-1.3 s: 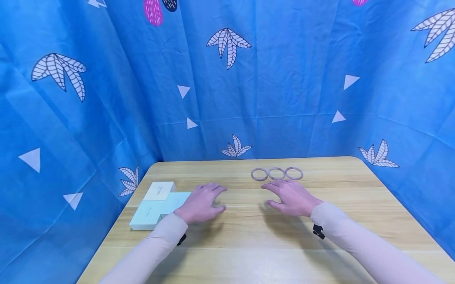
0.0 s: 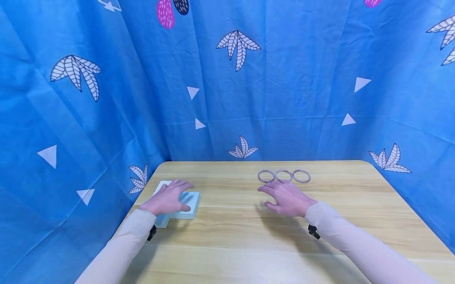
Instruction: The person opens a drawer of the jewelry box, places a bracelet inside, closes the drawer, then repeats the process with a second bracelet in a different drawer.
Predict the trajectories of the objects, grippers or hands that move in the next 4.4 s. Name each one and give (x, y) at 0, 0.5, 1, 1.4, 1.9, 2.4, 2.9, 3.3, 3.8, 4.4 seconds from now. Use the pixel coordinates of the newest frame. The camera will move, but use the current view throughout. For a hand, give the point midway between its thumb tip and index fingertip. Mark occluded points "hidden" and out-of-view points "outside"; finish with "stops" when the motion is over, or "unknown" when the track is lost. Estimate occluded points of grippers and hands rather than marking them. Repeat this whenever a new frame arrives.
left hand: (189, 198) (183, 204) (179, 205) stops
right hand: (259, 197) (256, 199) (252, 200) (245, 201) (229, 200) (217, 200) (206, 200) (199, 201) (192, 204) (186, 206)

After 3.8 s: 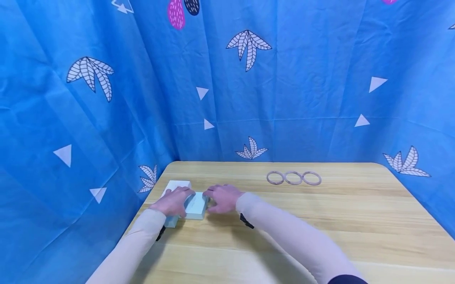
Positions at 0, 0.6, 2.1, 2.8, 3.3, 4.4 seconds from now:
mint green jewelry box with sliding drawer: (196, 204) (195, 205) (195, 205) (197, 205) (202, 205) (222, 206)
left hand: (187, 206) (188, 206) (189, 206) (191, 206) (197, 205) (217, 205)
right hand: (201, 204) (195, 206) (194, 207) (197, 206) (203, 206) (223, 205)

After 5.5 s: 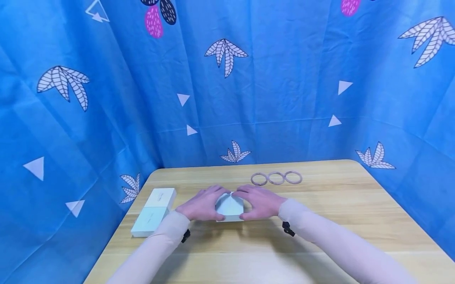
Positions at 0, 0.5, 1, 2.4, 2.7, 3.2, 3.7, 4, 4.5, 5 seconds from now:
mint green jewelry box with sliding drawer: (230, 207) (240, 207) (246, 207) (240, 204) stops
left hand: (225, 206) (236, 206) (242, 206) (236, 204) (236, 205) (237, 196) (233, 190) (235, 189) stops
right hand: (232, 206) (243, 206) (249, 206) (243, 203) (242, 204) (242, 204) (242, 203) (242, 203) stops

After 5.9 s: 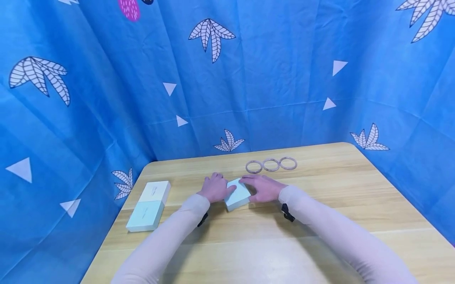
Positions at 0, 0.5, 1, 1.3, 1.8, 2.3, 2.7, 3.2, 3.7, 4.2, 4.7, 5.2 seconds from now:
left hand: (228, 188) (227, 184) (228, 185) (225, 189) (221, 192) (220, 194) (220, 196) (219, 196) (225, 182) (227, 181) stops

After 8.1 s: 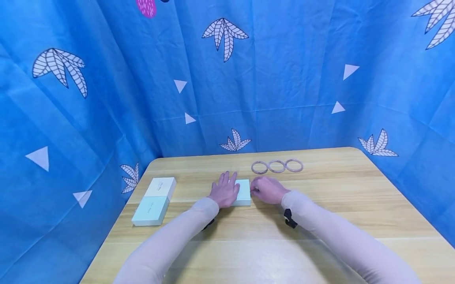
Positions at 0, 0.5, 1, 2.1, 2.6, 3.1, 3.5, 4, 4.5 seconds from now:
right hand: (248, 194) (249, 194) (249, 194) (253, 194) (258, 194) (263, 194) (265, 194) stops

